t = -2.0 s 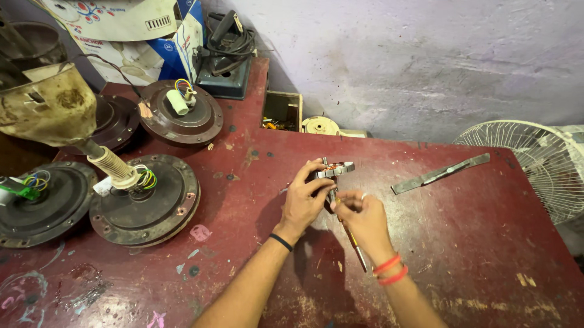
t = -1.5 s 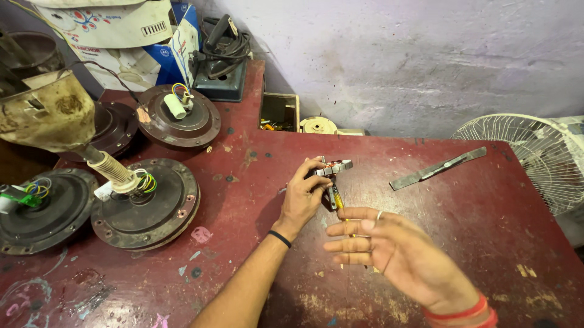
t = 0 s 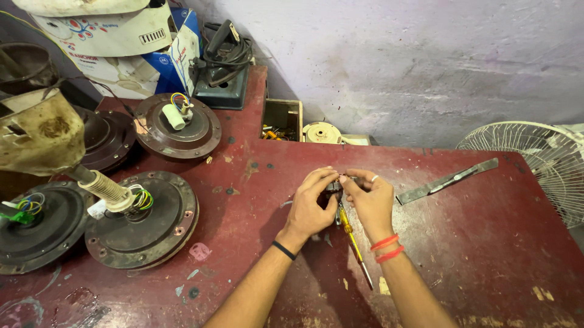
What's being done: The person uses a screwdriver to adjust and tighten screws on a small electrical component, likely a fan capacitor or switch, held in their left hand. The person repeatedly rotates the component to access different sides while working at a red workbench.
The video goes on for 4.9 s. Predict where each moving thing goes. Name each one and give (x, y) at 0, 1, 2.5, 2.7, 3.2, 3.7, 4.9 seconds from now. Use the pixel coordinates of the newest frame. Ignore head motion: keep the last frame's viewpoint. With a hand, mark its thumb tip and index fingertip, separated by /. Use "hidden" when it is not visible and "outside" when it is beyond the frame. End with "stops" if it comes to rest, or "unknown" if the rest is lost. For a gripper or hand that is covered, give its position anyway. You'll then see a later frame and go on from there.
right hand: (343, 179)/(346, 174) (347, 205)/(346, 204) (360, 207)/(361, 200) (345, 203)/(347, 193) (347, 224)/(344, 224) (362, 249)/(365, 247) (344, 227)/(343, 225)

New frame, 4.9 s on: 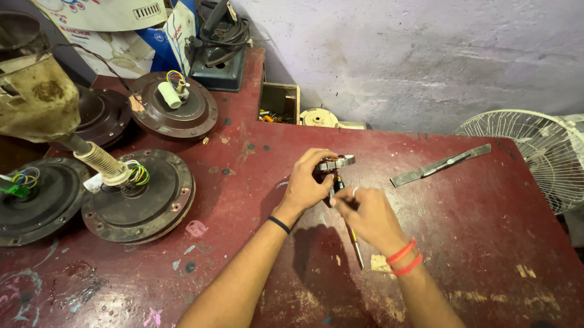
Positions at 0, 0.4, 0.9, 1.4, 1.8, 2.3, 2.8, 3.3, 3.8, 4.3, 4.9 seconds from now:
right hand: (338, 203)/(337, 202) (339, 187)/(337, 192) (332, 290)/(326, 289) (455, 288)/(440, 257) (343, 174)/(352, 167) (336, 197)/(335, 198) (332, 165)/(333, 158) (332, 159)/(342, 159) (347, 169)/(348, 168) (345, 170)/(345, 170) (341, 191)/(342, 192)

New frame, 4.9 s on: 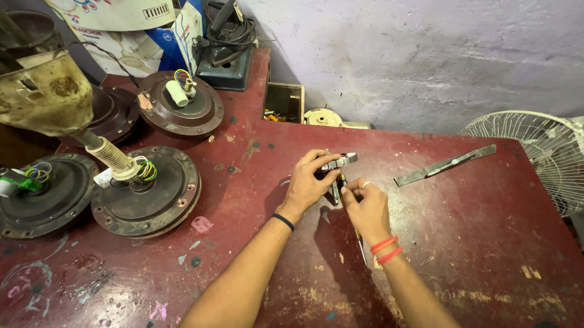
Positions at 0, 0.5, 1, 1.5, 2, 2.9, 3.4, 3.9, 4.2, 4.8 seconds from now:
yellow and black screwdriver: (349, 211) (349, 211) (346, 214) (451, 197) (401, 184) (417, 210) (396, 211) (373, 222) (381, 218) (385, 217)
right hand: (344, 190)/(345, 192) (363, 209)/(366, 216) (347, 227)/(350, 229) (408, 186)/(415, 183) (371, 174)/(378, 174) (387, 189)/(391, 188) (370, 191)/(375, 189) (355, 201)/(360, 202) (364, 197)/(368, 199) (367, 193)/(371, 195)

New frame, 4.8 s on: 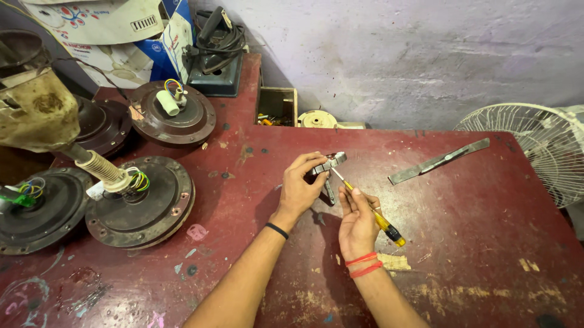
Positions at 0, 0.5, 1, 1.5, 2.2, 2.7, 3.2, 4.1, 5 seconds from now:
yellow and black screwdriver: (375, 216) (406, 198) (421, 180) (380, 225) (376, 228) stops
right hand: (358, 193)/(362, 195) (382, 178)/(389, 178) (411, 181)/(410, 181) (370, 223)/(383, 223) (330, 181)/(332, 181) (329, 190)/(332, 186) (328, 172)/(327, 164) (331, 155)/(334, 149) (334, 184)/(337, 185)

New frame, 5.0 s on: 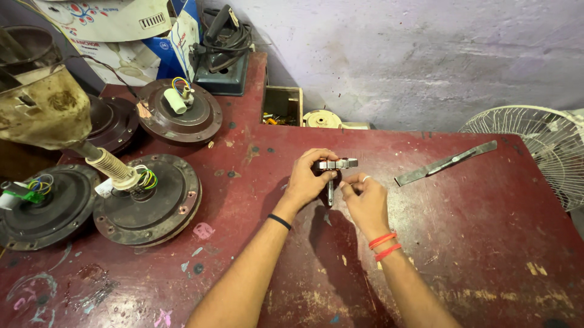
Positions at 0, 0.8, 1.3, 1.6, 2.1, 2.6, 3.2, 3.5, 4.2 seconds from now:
left hand: (333, 175)/(333, 159) (337, 178)/(338, 157) (337, 174)/(337, 160) (337, 173)/(338, 159) (340, 175)/(339, 159) (328, 174)/(338, 159) (318, 176)/(333, 161) (322, 176)/(333, 156) (331, 178)/(335, 159)
right hand: (343, 184)/(346, 185) (333, 230)/(336, 227) (344, 191)/(349, 184) (341, 177)/(342, 175) (335, 228)/(332, 226) (338, 186)/(338, 183) (343, 154)/(345, 155) (344, 158)/(345, 159) (345, 164)/(347, 164)

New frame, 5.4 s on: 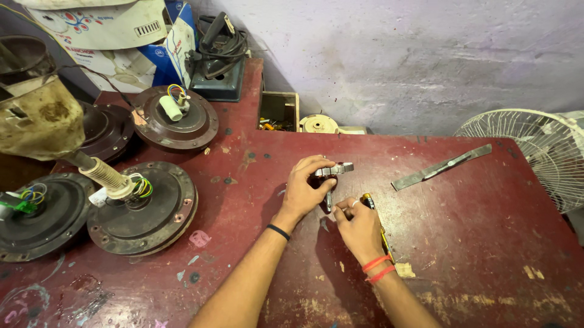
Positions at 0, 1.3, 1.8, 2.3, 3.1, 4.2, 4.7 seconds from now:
yellow and black screwdriver: (381, 230) (413, 152) (362, 112) (357, 112) (401, 129) (394, 186) (376, 197)
right hand: (334, 207)/(338, 209) (398, 178)/(401, 173) (342, 145)/(354, 134) (338, 144)/(347, 133) (363, 146)/(379, 138) (359, 177)/(368, 178) (364, 221)/(370, 215)

